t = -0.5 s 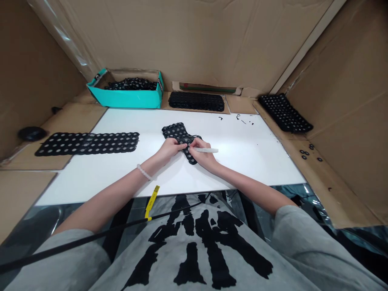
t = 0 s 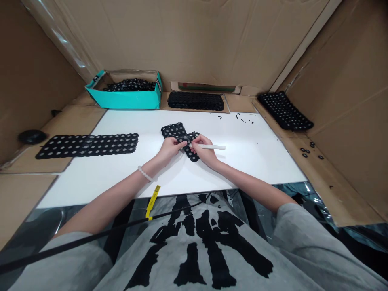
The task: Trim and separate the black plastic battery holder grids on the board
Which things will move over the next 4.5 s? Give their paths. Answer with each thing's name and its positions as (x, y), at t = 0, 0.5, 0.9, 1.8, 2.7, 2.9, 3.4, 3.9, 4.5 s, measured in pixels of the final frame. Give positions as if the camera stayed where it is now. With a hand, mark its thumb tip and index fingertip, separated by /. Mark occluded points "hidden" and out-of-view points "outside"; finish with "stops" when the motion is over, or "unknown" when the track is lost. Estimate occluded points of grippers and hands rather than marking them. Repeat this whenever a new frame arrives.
white craft knife: (209, 146) (203, 146) (214, 138) (214, 139) (206, 144) (205, 143) (212, 138) (205, 143) (216, 137)
left hand: (189, 143)/(177, 148) (188, 144)/(179, 148) (183, 135)/(174, 139) (187, 136)/(183, 142) (188, 140)/(186, 144) (190, 139)/(187, 145) (189, 139)/(183, 148) (189, 142)/(178, 152) (189, 137)/(185, 142)
right hand: (193, 144)/(194, 145) (190, 146)/(191, 148) (195, 135)/(198, 140) (195, 134)/(199, 141) (192, 137)/(196, 143) (193, 137)/(197, 142) (193, 136)/(199, 142) (192, 139)/(197, 144) (196, 132)/(201, 139)

